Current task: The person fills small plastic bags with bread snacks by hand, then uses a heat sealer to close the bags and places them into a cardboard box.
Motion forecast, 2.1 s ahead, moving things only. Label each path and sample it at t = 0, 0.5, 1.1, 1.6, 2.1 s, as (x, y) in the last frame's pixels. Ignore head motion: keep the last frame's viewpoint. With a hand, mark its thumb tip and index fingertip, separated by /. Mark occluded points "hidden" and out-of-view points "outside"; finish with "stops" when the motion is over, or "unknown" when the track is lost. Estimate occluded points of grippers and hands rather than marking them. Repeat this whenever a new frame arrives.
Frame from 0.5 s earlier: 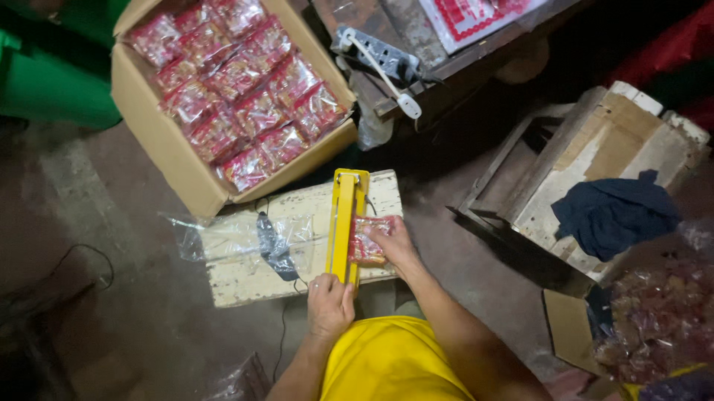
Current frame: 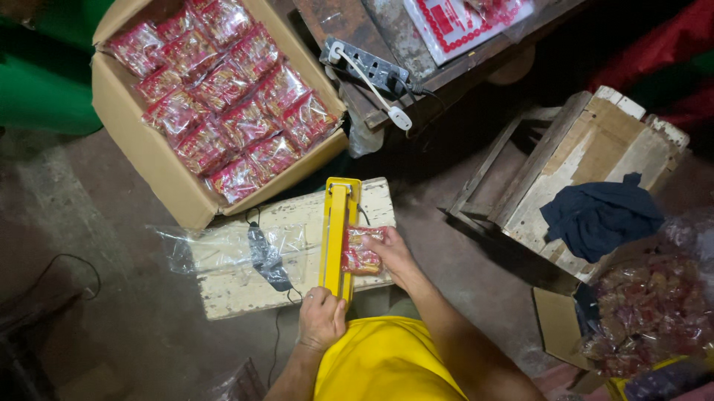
red and clear bag of bread snacks: (365, 250) (364, 254) (432, 295) (410, 225) (434, 8)
yellow heat sealer arm with black knob: (336, 239) (335, 254) stops
left hand: (345, 306)/(340, 308) (344, 315)/(333, 308) (416, 312)/(402, 288) (347, 262)/(346, 252) (209, 197)/(217, 196)
right hand: (364, 244)/(371, 236) (357, 247)/(367, 238) (444, 295)/(443, 272) (424, 204)/(423, 199) (506, 91)/(512, 89)

